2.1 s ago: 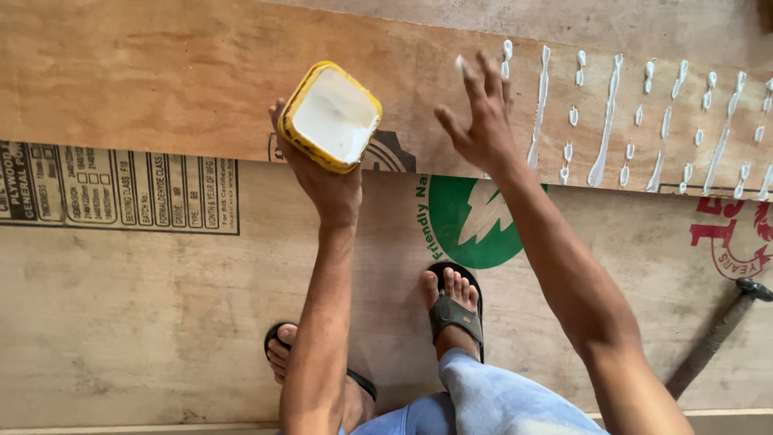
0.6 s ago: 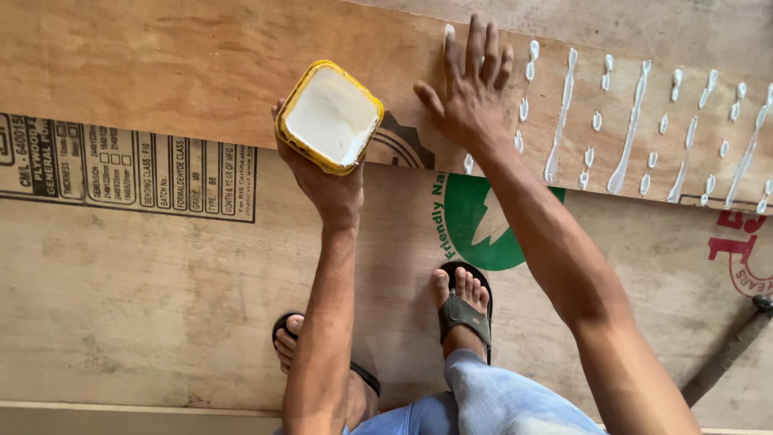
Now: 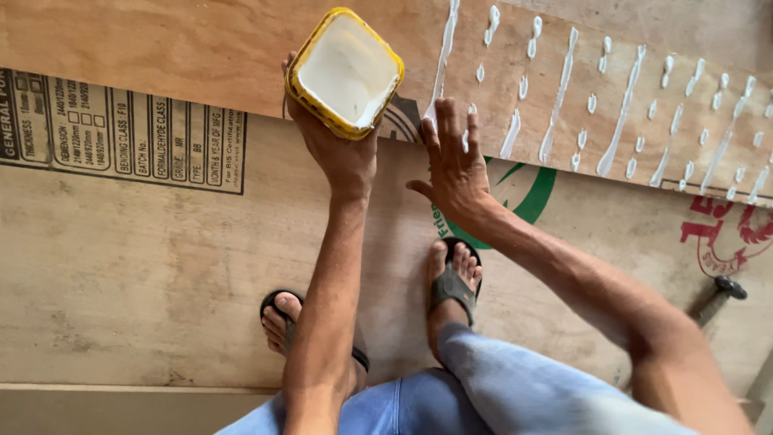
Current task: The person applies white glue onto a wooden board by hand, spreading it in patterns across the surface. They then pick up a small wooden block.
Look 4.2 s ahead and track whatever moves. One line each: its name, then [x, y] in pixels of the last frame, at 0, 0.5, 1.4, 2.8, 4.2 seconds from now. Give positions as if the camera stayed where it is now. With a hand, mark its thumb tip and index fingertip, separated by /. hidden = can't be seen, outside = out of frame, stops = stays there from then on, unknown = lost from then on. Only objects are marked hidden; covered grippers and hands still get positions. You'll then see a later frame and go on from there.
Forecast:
yellow square tub of white glue: [344, 74] [345, 86] [271, 23] [292, 28] [276, 13]
left hand: [392, 98]/[289, 64] [356, 104]/[297, 63] [327, 57]/[200, 21] [341, 61]/[230, 10] [415, 56]/outside
right hand: [408, 186]/[426, 117] [373, 199]/[368, 81] [406, 91]/[417, 53] [391, 156]/[417, 103] [345, 129]/[348, 83]

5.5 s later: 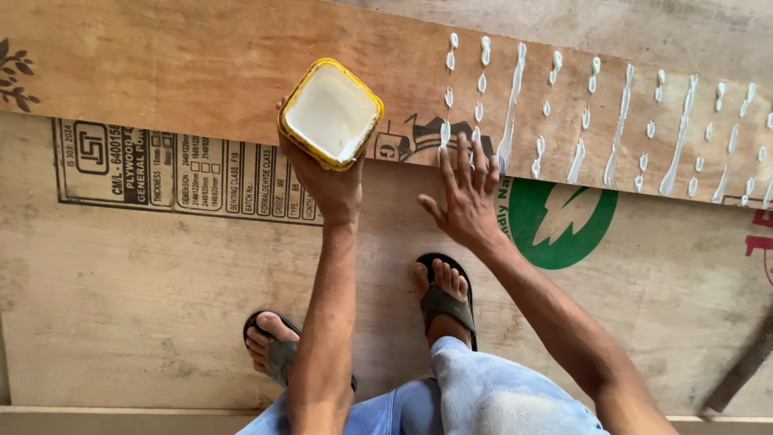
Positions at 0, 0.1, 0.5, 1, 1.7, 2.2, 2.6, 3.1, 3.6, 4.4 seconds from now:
yellow square tub of white glue: [330, 114] [333, 113] [327, 117] [322, 122] [348, 135] [343, 136] [307, 124] [270, 132] [267, 133] [246, 148]
left hand: [374, 133]/[282, 107] [377, 131]/[283, 106] [369, 134]/[277, 111] [368, 138]/[275, 117] [368, 147]/[307, 120] [360, 149]/[300, 126] [341, 136]/[251, 121] [311, 142]/[217, 128] [311, 147]/[213, 133] [290, 166]/[202, 162]
right hand: [420, 198]/[445, 151] [422, 204]/[446, 154] [394, 82]/[429, 25] [400, 152]/[431, 96] [402, 234]/[393, 159] [370, 222]/[382, 140] [396, 188]/[381, 159] [384, 92]/[404, 38] [378, 196]/[393, 145] [348, 172]/[367, 104]

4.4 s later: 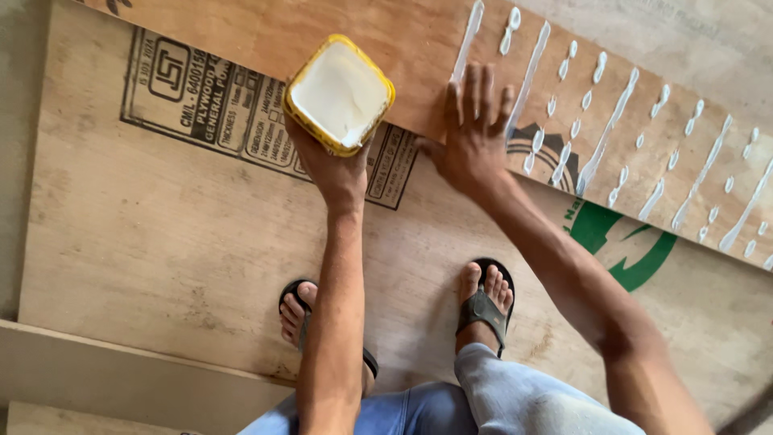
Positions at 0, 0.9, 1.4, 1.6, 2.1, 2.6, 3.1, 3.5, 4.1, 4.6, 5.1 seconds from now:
yellow square tub of white glue: [338, 95] [345, 95] [340, 92] [346, 92] [375, 89] [386, 77] [345, 19] [279, 67] [282, 60] [323, 81] [290, 63]
left hand: [378, 125]/[288, 100] [384, 124]/[295, 98] [385, 116]/[293, 93] [389, 115]/[297, 87] [401, 109]/[329, 64] [393, 90]/[349, 53] [384, 51]/[265, 17] [325, 91]/[223, 71] [325, 94]/[226, 75] [342, 103]/[276, 52] [327, 93]/[237, 52]
right hand: [414, 145]/[451, 80] [459, 125]/[484, 69] [427, 199]/[445, 138] [452, 175]/[481, 114] [466, 136]/[470, 71] [400, 186]/[406, 80] [445, 142]/[430, 103] [440, 22]/outside [400, 112]/[417, 59] [364, 188]/[372, 101] [329, 151]/[328, 80]

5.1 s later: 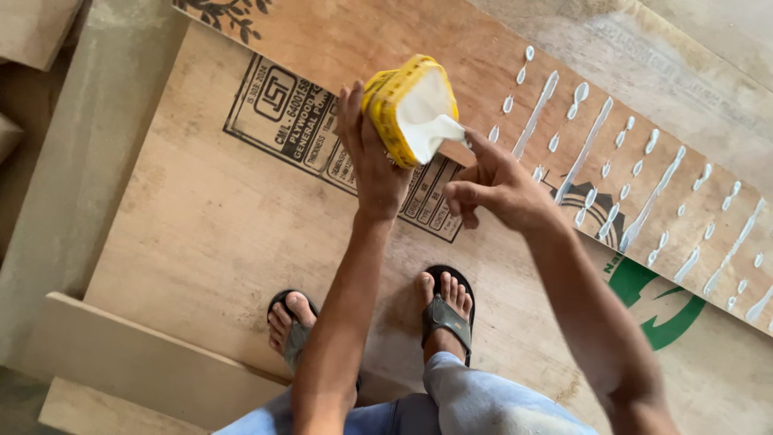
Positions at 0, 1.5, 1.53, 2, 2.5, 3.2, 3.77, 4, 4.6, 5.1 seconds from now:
yellow square tub of white glue: [411, 110] [369, 121] [371, 123] [383, 125] [335, 111] [315, 125] [317, 126] [319, 125] stops
left hand: [432, 138]/[372, 98] [394, 141]/[316, 104] [394, 142]/[320, 102] [393, 139]/[344, 107] [373, 129]/[293, 110] [347, 152]/[286, 138] [348, 153]/[282, 136] [349, 152]/[281, 134] [351, 152]/[285, 134] [333, 142]/[285, 124]
right hand: [442, 191]/[437, 127] [430, 193]/[456, 142] [428, 199]/[453, 142] [386, 209]/[393, 118] [433, 170]/[434, 131] [428, 115]/[468, 62] [441, 126]/[447, 75] [480, 56]/outside [498, 36]/outside [369, 134]/[350, 91]

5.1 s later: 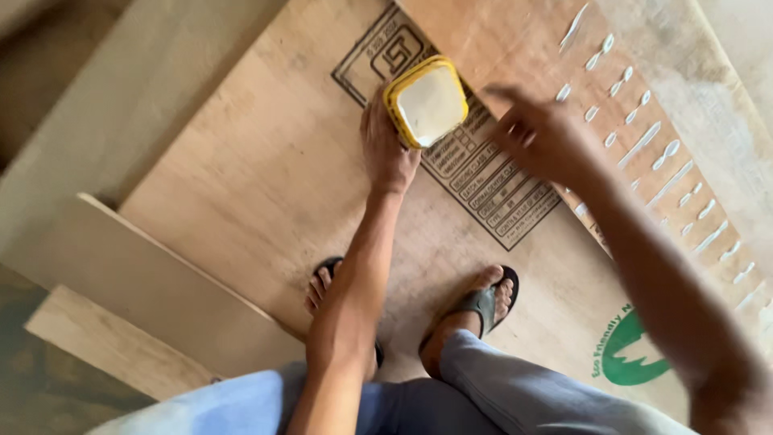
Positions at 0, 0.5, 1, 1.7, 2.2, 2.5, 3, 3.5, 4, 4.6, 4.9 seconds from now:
yellow square tub of white glue: [426, 103] [418, 108] [414, 98] [424, 108] [423, 108] [425, 108] [421, 103] [422, 100] [435, 103] [430, 92] [416, 87]
left hand: [423, 127]/[389, 92] [407, 116]/[381, 88] [418, 128]/[380, 92] [435, 134]/[397, 100] [438, 140]/[390, 104] [441, 139]/[388, 103] [438, 136]/[384, 99] [439, 137]/[383, 99] [421, 113]/[399, 83] [433, 128]/[388, 87] [431, 122]/[377, 91]
right hand: [493, 136]/[490, 88] [408, 181]/[426, 114] [440, 175]/[431, 137] [568, 64]/[603, 38] [504, 136]/[546, 99] [495, 155]/[539, 113] [550, 18]/outside [497, 78]/[547, 30] [435, 183]/[446, 104] [450, 163]/[454, 115] [504, 92]/[525, 61]

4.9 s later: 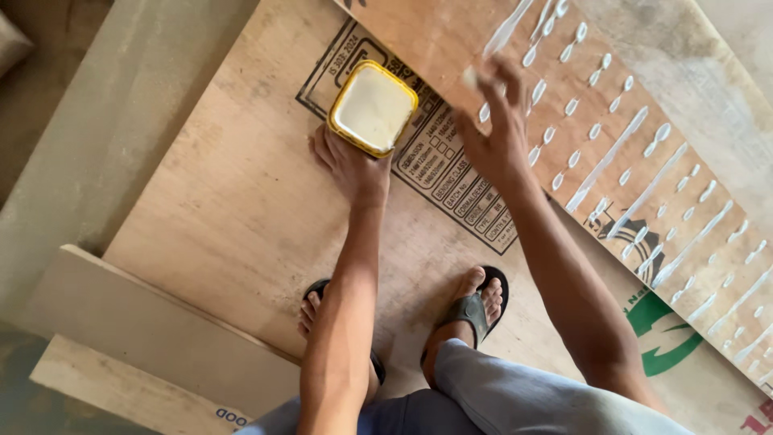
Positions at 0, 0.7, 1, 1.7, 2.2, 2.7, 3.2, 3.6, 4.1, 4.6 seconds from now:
yellow square tub of white glue: [373, 109] [372, 111] [390, 119] [361, 102] [358, 97] [357, 92] [353, 92] [371, 104] [351, 87] [347, 84]
left hand: [394, 141]/[334, 118] [389, 140]/[334, 117] [381, 133]/[345, 107] [378, 133]/[322, 112] [378, 124]/[319, 101] [376, 120]/[317, 99] [373, 132]/[313, 101] [361, 122]/[319, 95] [366, 124]/[307, 95] [373, 101]/[304, 66]
right hand: [457, 111]/[473, 78] [427, 147]/[456, 100] [405, 200]/[407, 132] [398, 188]/[391, 158] [495, 6]/outside [452, 63]/[481, 20] [413, 131]/[433, 76] [367, 183]/[372, 102] [384, 170]/[376, 123] outside

